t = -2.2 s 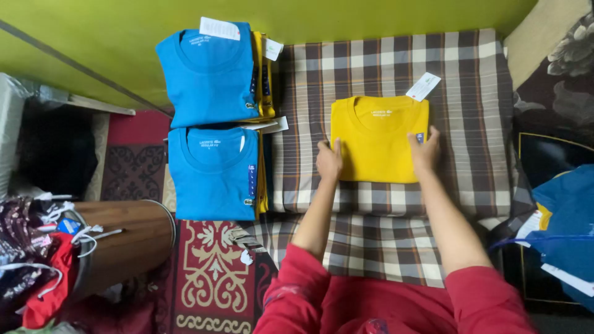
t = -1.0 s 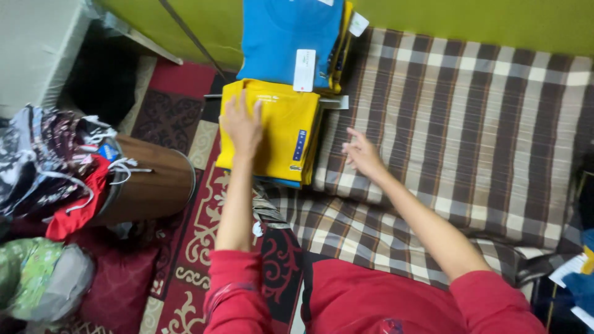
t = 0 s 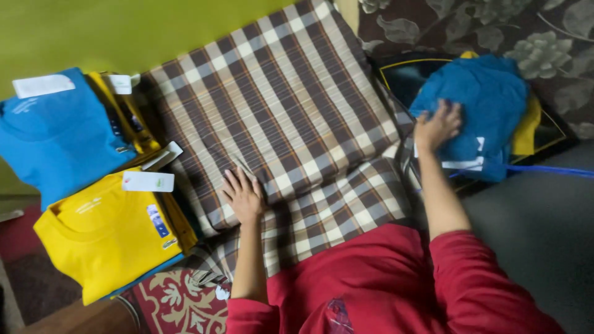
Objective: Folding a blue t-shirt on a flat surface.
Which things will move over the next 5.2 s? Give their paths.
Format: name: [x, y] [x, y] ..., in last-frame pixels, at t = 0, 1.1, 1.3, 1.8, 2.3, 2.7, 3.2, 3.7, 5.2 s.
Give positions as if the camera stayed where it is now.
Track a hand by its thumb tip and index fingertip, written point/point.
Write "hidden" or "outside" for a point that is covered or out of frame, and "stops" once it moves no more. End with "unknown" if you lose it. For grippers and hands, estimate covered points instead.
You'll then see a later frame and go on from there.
blue t-shirt: [466, 107] [324, 136] [313, 138] [306, 138] [305, 137] [264, 74] [283, 107] [300, 137] [276, 103]
left hand: [256, 180]/[239, 168] [260, 193]/[247, 177] [261, 192]/[258, 203] [226, 174]/[223, 177] [193, 144]/[201, 150] [137, 94]/[153, 99] [207, 201]/[205, 202] [215, 200]/[220, 202] [221, 193]/[205, 201]
right hand: [424, 113]/[441, 100] [234, 178]/[222, 160] [267, 177]/[254, 162] [352, 117]/[352, 104] [378, 95]/[374, 89] [334, 17]/outside [341, 93]/[330, 86] [364, 115]/[363, 106] [378, 100]/[380, 99]

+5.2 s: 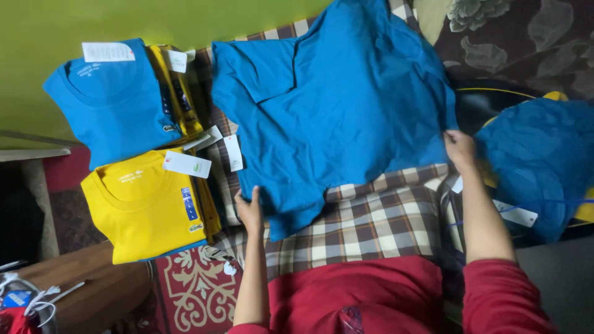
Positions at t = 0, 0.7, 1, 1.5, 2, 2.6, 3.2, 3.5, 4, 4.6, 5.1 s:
blue t-shirt: [334, 111] [334, 114] [342, 120] [345, 129] [344, 128] [342, 119] [343, 120] [338, 119] [338, 115] [342, 117] [336, 117]
left hand: [258, 187]/[241, 189] [247, 198]/[244, 203] [233, 206]/[236, 214] [243, 229]/[240, 235] [234, 177]/[229, 181] [284, 151]/[267, 138] [231, 112]/[222, 112] [252, 109]/[242, 100] [256, 90]/[240, 76] stops
right hand: [443, 132]/[445, 131] [448, 140]/[459, 140] [466, 142]/[479, 145] [484, 158]/[496, 150] [351, 151]/[352, 133] [337, 149]/[339, 128] [334, 149]/[335, 128] [335, 150]/[336, 130] [334, 145]/[334, 125] [314, 76]/[315, 57] [370, 45]/[379, 30]

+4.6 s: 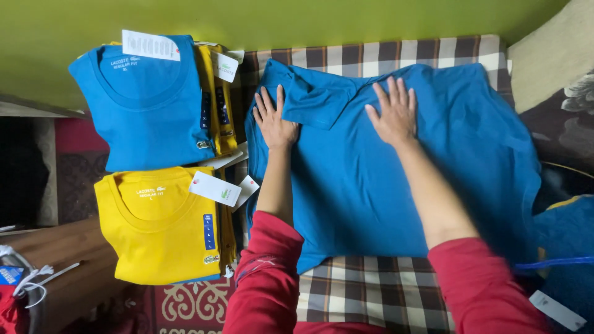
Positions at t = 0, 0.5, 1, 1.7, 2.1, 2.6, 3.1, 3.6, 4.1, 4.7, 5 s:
left hand: [295, 105]/[278, 86] [299, 104]/[277, 85] [298, 104]/[275, 86] [297, 99]/[277, 82] [307, 126]/[289, 106] [288, 190]/[268, 173] [290, 183]/[271, 167] [288, 182]/[269, 165] [286, 183]/[268, 167] [281, 185]/[267, 169] [281, 185]/[266, 170]
right hand: [368, 107]/[374, 84] [445, 87]/[460, 70] [324, 133]/[339, 116] [374, 173]/[375, 150] [369, 170]/[374, 145] [370, 165]/[374, 141] [316, 132]/[311, 107] [293, 144]/[283, 125] [389, 124]/[403, 106] [442, 167]/[456, 148] [403, 195]/[414, 175]

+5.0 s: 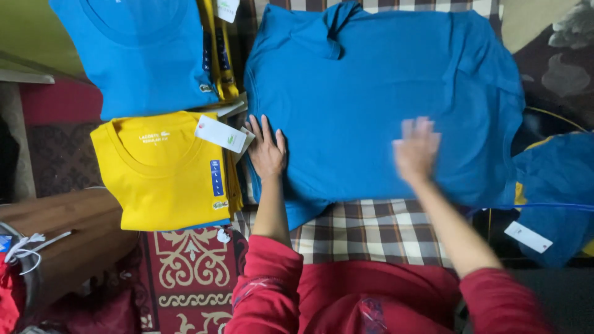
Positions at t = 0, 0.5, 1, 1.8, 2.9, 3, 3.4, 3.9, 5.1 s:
blue t-shirt: [382, 109] [382, 114] [380, 109] [387, 111] [406, 132] [409, 140] [412, 126] [404, 98] [399, 137]
left hand: [279, 132]/[264, 117] [277, 134]/[262, 119] [275, 132]/[260, 116] [282, 226]/[275, 215] [287, 211]/[277, 204] [286, 223]/[282, 221] [225, 128]/[247, 129] [250, 139]/[244, 148] [304, 162]/[285, 143]
right hand: [397, 140]/[407, 119] [333, 143]/[329, 121] [438, 134]/[452, 115] [422, 157]/[434, 136] [551, 208]/[534, 198] [558, 217]/[541, 204] outside/[587, 123] [536, 117]/[534, 130] [350, 153]/[361, 131]

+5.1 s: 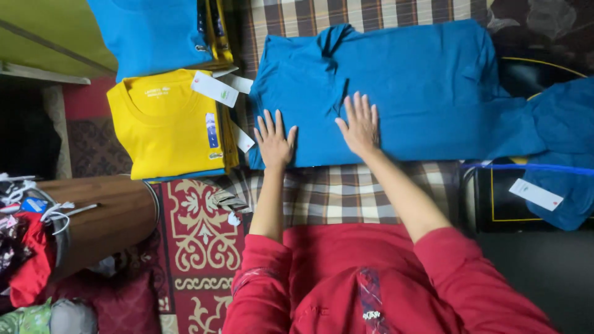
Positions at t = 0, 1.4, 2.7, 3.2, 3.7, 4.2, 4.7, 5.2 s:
left hand: [296, 128]/[278, 111] [305, 112]/[289, 95] [292, 66]/[280, 56] [327, 106]/[310, 87] [326, 101]/[309, 84] [325, 103]/[307, 85] [305, 71]/[288, 63] [294, 50]/[276, 47]
right hand: [337, 118]/[346, 96] [329, 131]/[324, 110] [358, 72]/[363, 50] [348, 80]/[350, 60] [458, 92]/[459, 84] [398, 102]/[405, 80] [356, 85]/[361, 63] [350, 72]/[355, 52]

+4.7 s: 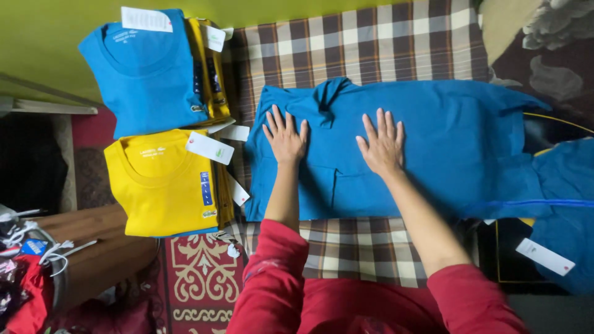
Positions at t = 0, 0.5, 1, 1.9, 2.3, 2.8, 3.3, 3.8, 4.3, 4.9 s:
blue t-shirt: [385, 150] [385, 149] [389, 150] [381, 151] [380, 153] [381, 151] [385, 158] [382, 172] [393, 186] [386, 180]
left hand: [306, 122]/[289, 112] [294, 100]/[277, 94] [292, 97]/[273, 86] [285, 146]/[266, 130] [286, 145]/[268, 128] [284, 144]/[264, 128] [283, 111]/[280, 110] [256, 177]/[257, 172] [262, 220]/[262, 216] [260, 155]/[260, 160]
right hand: [358, 138]/[364, 116] [352, 124]/[358, 102] [348, 112]/[354, 90] [340, 120]/[347, 97] [368, 177]/[369, 155] [428, 124]/[446, 105] [444, 107]/[458, 87] [516, 121]/[511, 113] [551, 168]/[540, 155] [398, 152]/[395, 139]

